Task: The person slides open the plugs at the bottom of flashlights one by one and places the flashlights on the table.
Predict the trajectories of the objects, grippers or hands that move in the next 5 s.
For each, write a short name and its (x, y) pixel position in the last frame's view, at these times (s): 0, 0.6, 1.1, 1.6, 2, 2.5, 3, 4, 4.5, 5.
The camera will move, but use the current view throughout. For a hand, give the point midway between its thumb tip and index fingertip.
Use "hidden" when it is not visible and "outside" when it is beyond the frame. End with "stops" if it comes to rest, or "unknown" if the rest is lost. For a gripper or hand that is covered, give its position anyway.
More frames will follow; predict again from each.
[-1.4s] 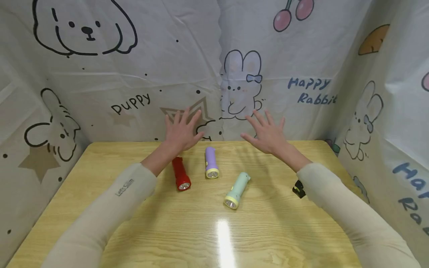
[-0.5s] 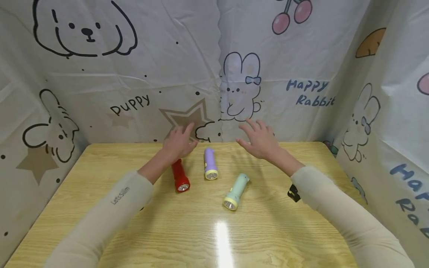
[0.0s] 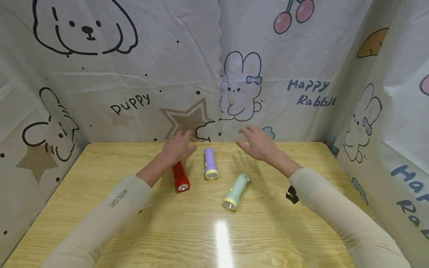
left hand: (190, 138) (186, 141) (185, 142) (185, 143) (182, 148) (178, 149) (175, 149) (170, 157) (168, 158) (167, 162)
right hand: (232, 136) (228, 141) (224, 144) (221, 148) (217, 149) (210, 149) (204, 152) (192, 156) (184, 164) (183, 167)

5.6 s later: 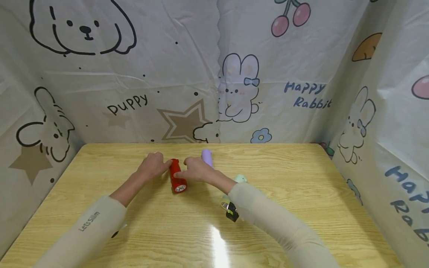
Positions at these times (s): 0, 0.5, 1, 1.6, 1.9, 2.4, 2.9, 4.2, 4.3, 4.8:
red flashlight: (177, 176) (177, 176) (177, 176) (177, 177) (177, 177) (177, 176) (177, 176) (179, 168) stops
left hand: (164, 164) (164, 164) (164, 164) (167, 166) (168, 166) (168, 165) (169, 164) (171, 158) (171, 158) (173, 155)

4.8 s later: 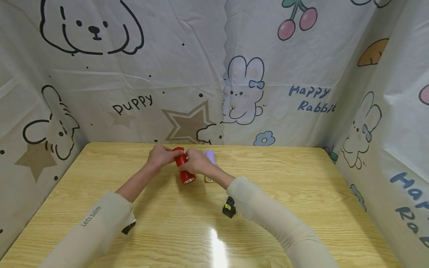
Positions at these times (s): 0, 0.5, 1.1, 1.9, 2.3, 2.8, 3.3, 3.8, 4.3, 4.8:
red flashlight: (184, 165) (185, 165) (188, 163) (190, 159) (191, 159) (192, 158) (192, 158) (193, 158) stops
left hand: (176, 155) (177, 154) (178, 150) (180, 146) (182, 146) stops
right hand: (179, 165) (180, 163) (184, 160) (184, 154) (185, 154) (186, 154) stops

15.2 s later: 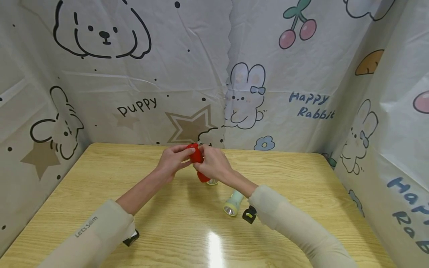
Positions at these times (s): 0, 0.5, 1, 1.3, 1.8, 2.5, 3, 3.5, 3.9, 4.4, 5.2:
red flashlight: (198, 162) (198, 163) (197, 164) (197, 165) (195, 168) (194, 173) (193, 176) (192, 178) (191, 179) (190, 181) (189, 183)
left hand: (190, 148) (190, 149) (188, 150) (188, 151) (187, 153) (187, 157) (186, 161) (186, 163) (186, 164) stops
right hand: (194, 157) (193, 157) (192, 159) (191, 161) (190, 164) (190, 170) (188, 173) (187, 175) (186, 177) stops

